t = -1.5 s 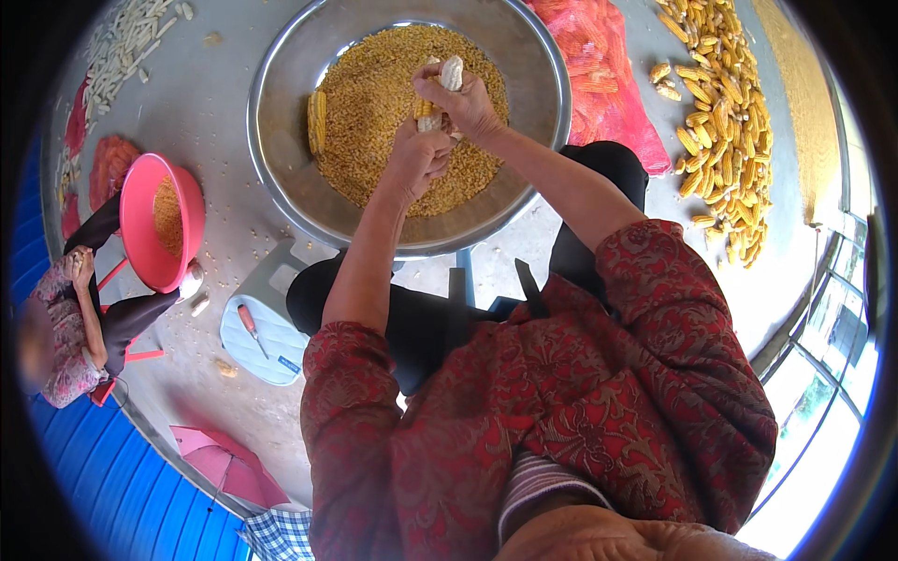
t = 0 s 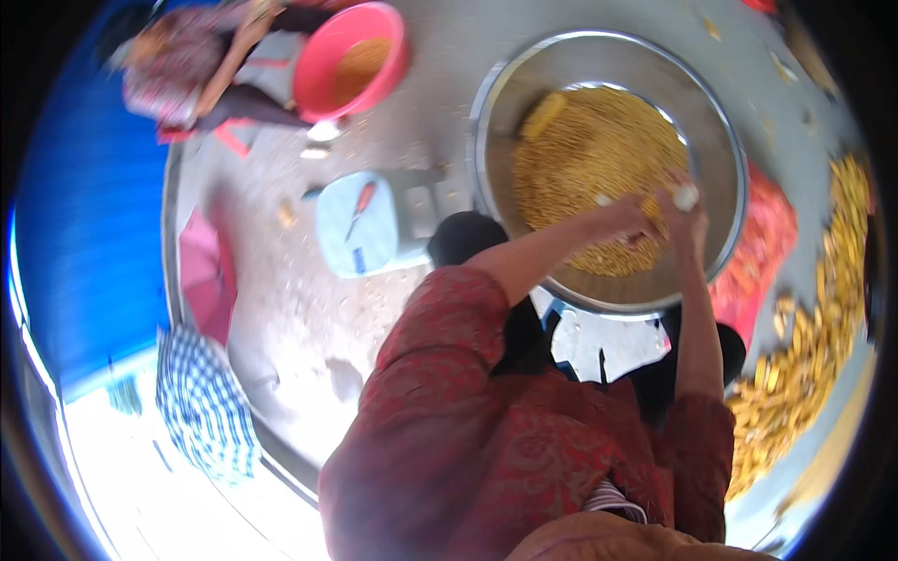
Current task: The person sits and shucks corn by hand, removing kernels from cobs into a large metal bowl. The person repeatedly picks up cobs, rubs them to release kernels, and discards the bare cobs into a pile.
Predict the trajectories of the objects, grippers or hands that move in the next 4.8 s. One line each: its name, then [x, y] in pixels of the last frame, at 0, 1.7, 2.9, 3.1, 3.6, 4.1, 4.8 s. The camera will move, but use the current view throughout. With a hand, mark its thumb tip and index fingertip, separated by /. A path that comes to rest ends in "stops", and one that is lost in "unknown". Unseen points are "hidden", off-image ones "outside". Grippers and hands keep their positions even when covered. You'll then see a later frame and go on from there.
short white bare corn cob: [685, 201] [665, 227] [671, 188] [687, 189] [681, 185] stops
long mostly shelled corn cob: [651, 210] [638, 225] [613, 194] [641, 190] [640, 200] [639, 204] [636, 208]
left hand: [659, 236]/[657, 222] [646, 250]/[637, 241] [623, 211]/[615, 191] [644, 202]/[630, 196] [647, 182]/[639, 220] [636, 181]/[632, 219] [649, 171]/[649, 211]
right hand: [662, 187]/[674, 167] [638, 215]/[641, 207] [661, 173]/[658, 175] [668, 170]/[665, 166] [661, 171]/[661, 170] stops

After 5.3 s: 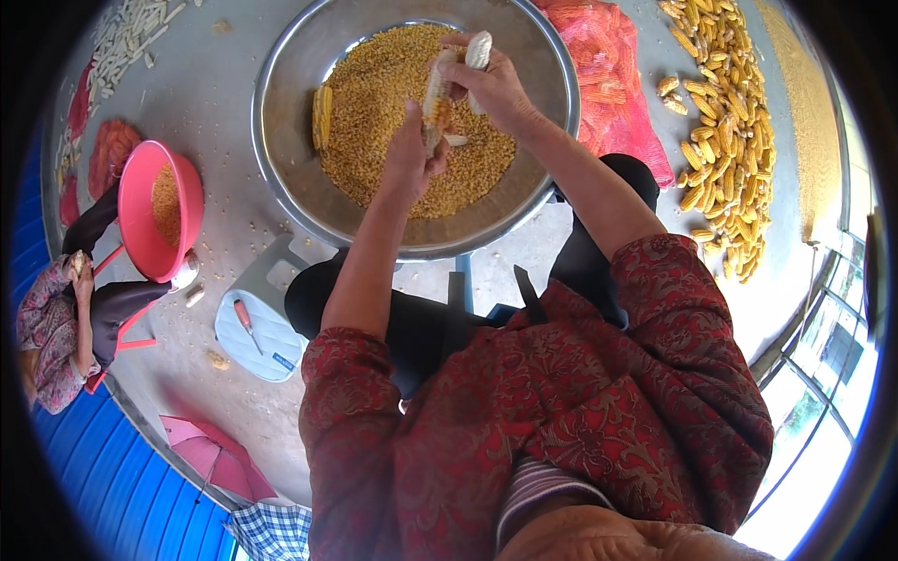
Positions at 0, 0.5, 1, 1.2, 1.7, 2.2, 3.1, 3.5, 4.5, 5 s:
short white bare corn cob: [477, 67] [451, 94] [447, 80] [445, 80] [452, 77] [454, 85] [453, 68] [492, 51] [464, 76] [471, 70]
long mostly shelled corn cob: [436, 104] [428, 108] [424, 105] [425, 102] [433, 112] [434, 114] [442, 114] [430, 98] [420, 89] [436, 92]
left hand: [410, 105]/[446, 126] [427, 108]/[435, 124] [412, 103]/[443, 133] [411, 100]/[437, 132] [415, 105]/[453, 133] [443, 107]/[442, 110] [419, 104]/[455, 122] [410, 105]/[443, 118] [406, 101]/[440, 112] [416, 105]/[447, 118]
right hand: [442, 66]/[440, 47] [417, 88]/[413, 76] [415, 82]/[415, 78] [414, 82]/[412, 78] [420, 82]/[420, 75] [421, 90]/[424, 83] [420, 82]/[418, 66] [457, 40]/[451, 34] [433, 81]/[432, 85] [440, 80]/[440, 43]

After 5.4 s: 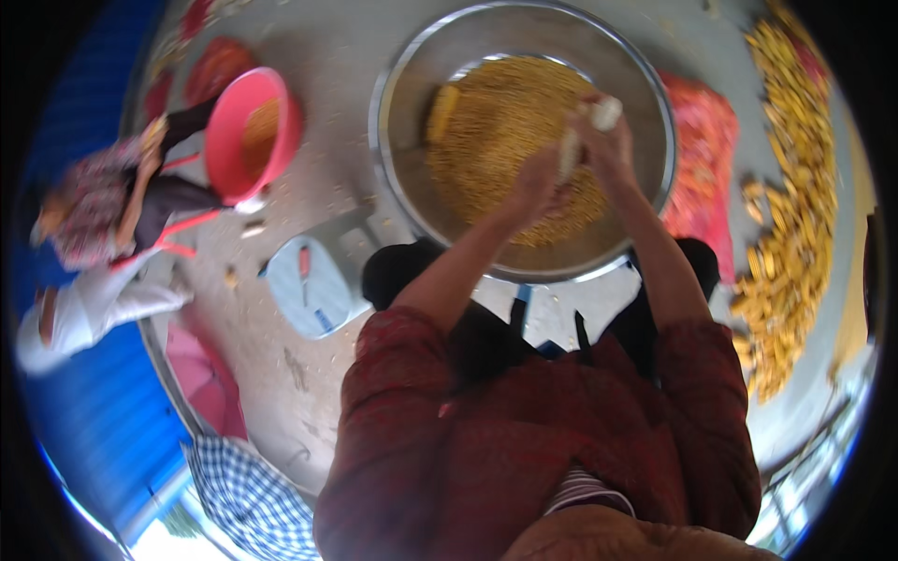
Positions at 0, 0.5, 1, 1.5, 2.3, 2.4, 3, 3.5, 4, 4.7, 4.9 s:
short white bare corn cob: [603, 121] [623, 130] [666, 135] [698, 153] [675, 162] [671, 163] [666, 177] [659, 166] [651, 129] [612, 133] [627, 129]
long mostly shelled corn cob: [572, 146] [572, 121] [535, 131] [539, 185] [502, 118] [429, 0] hidden hidden hidden hidden hidden
slender white bare corn cob: [562, 178] [562, 178] [562, 178] [562, 178] [513, 104] outside hidden hidden hidden hidden hidden
yellow ear of corn: [443, 114] [443, 114] [443, 114] [443, 114] [443, 114] [443, 114] [442, 109] [490, 144] [600, 143] [568, 161] [578, 145]
left hand: [548, 141]/[566, 164] [559, 154]/[553, 139] [529, 162]/[519, 145] [526, 203]/[532, 197] [479, 106]/[479, 113] [401, 42]/[406, 42] [455, 121]/[434, 112] [499, 142]/[475, 138] [583, 122]/[589, 142] [549, 148]/[552, 159] [554, 144]/[563, 154]
right hand: [571, 117]/[579, 100] [600, 112]/[595, 102] [643, 115]/[638, 109] [671, 129]/[664, 121] [650, 142]/[643, 136] [647, 145]/[641, 139] [633, 155]/[627, 143] [627, 146]/[621, 139] [624, 115]/[621, 96] [586, 126]/[584, 110] [596, 113]/[591, 100]

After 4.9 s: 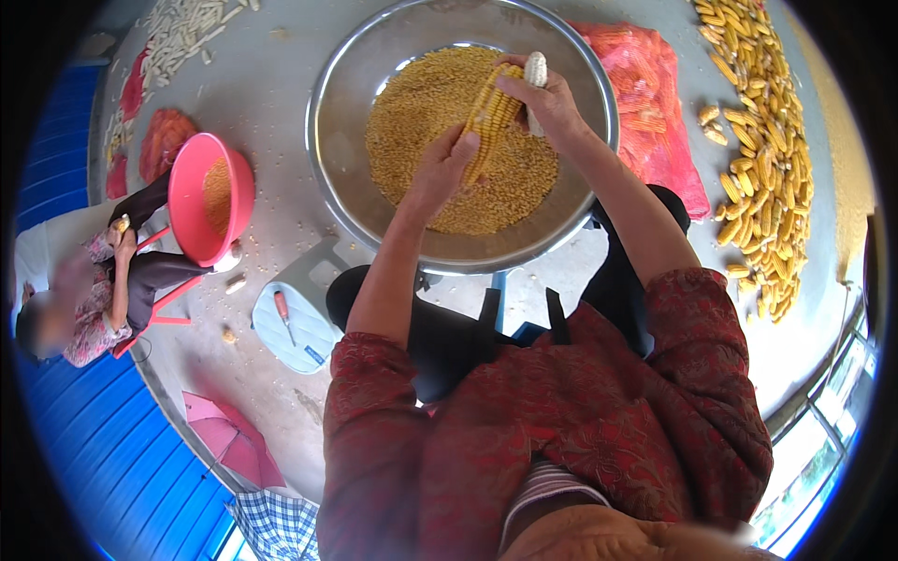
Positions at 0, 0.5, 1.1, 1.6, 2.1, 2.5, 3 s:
short white bare corn cob: [536, 90] [534, 93] [531, 152] stops
yellow ear of corn: [488, 122] [493, 129] [498, 133] [512, 126] [508, 127] [516, 122] [519, 118]
left hand: [468, 128]/[484, 134] [470, 129]/[483, 138] [472, 130]/[491, 142] [485, 137]/[492, 137] [472, 131]/[486, 135] [473, 139]/[492, 131] [479, 141]/[488, 125]
right hand: [500, 84]/[496, 73] [502, 91]/[501, 76] [514, 78]/[509, 70] [523, 79]/[520, 74] [530, 73]/[528, 70] [538, 69]/[538, 66] [544, 68]/[545, 66]

